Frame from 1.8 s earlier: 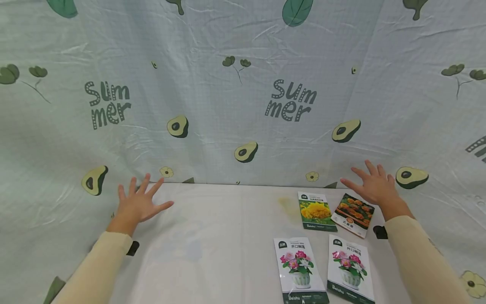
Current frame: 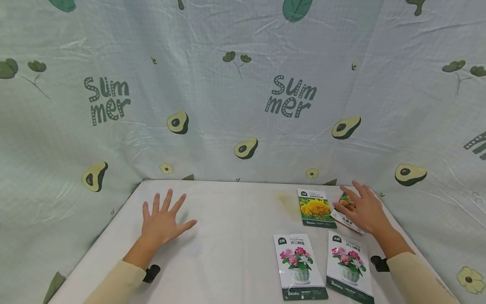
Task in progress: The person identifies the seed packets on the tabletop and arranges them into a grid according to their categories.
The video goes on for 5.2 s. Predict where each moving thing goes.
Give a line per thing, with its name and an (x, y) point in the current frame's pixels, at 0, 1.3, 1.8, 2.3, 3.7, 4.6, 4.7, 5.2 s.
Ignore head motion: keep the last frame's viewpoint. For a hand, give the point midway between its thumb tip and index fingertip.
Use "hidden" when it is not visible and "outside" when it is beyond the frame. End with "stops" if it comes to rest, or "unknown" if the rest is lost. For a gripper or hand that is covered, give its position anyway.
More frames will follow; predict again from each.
left hand: (187, 208) (233, 220) (253, 229) (271, 237) (305, 254) stops
right hand: (335, 196) (330, 221) (333, 232) (332, 240) (329, 247) stops

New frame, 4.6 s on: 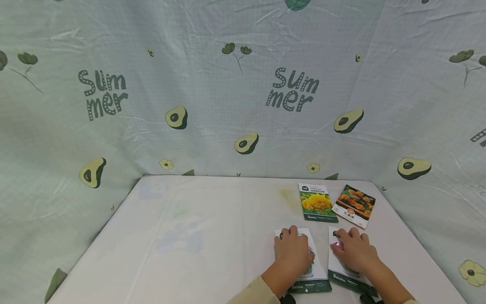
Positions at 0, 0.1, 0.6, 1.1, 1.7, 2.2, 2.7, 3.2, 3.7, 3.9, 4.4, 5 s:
pink flower seed packet: (301, 258) (301, 258) (301, 258) (301, 258) (301, 258) (301, 258) (301, 258) (300, 258) (300, 258) (298, 259) (293, 259) (285, 258)
left hand: (306, 248) (307, 248) (307, 249) (307, 249) (307, 249) (308, 249) (309, 248) (309, 248) (309, 247) (307, 247) (302, 247) (293, 246)

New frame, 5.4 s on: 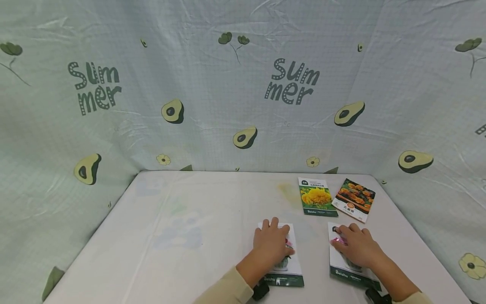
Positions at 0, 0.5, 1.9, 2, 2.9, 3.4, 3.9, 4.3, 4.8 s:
pink flower seed packet: (279, 253) (271, 251) (253, 251) (252, 251) (245, 251) (238, 251) (234, 252) (232, 253) (229, 252)
left hand: (288, 242) (279, 239) (261, 240) (259, 241) (253, 240) (248, 240) (243, 242) (241, 243) (238, 243)

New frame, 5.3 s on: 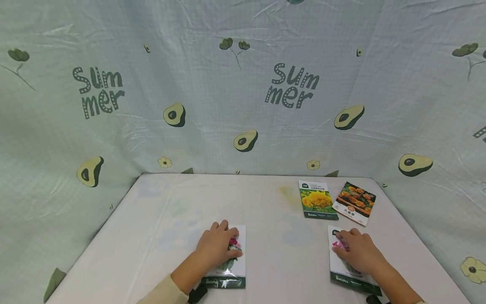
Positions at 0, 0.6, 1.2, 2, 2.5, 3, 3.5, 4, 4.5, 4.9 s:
pink flower seed packet: (352, 259) (352, 259) (349, 260) (343, 259) (338, 257) (336, 257) (334, 257) (333, 256) (328, 256) (324, 254)
right hand: (330, 243) (330, 243) (327, 242) (322, 244) (316, 243) (316, 241) (315, 242) (311, 243) (306, 243) (302, 242)

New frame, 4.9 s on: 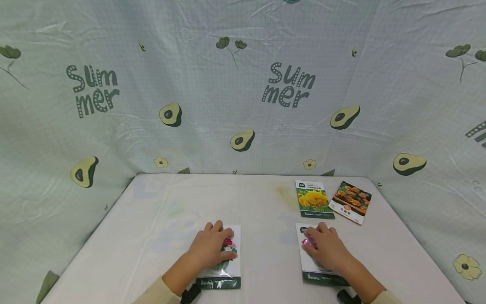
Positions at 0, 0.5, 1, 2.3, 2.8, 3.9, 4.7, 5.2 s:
pink flower seed packet: (320, 253) (316, 252) (311, 253) (299, 252) (295, 252) (288, 253) (284, 254) (282, 254)
right hand: (299, 241) (295, 241) (290, 241) (279, 242) (275, 242) (268, 243) (265, 244) (262, 244)

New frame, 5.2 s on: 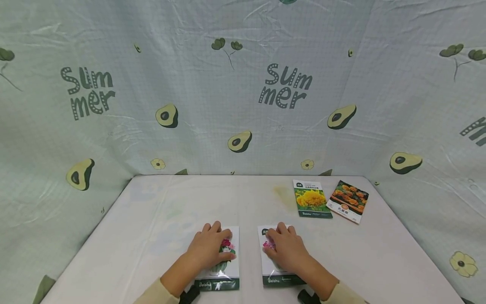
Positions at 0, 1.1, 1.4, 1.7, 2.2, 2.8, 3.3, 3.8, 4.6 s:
pink flower seed packet: (281, 254) (274, 255) stops
right hand: (261, 245) (254, 245) (253, 244) (252, 244) (251, 244) (251, 244) (252, 243) (252, 243) (265, 223)

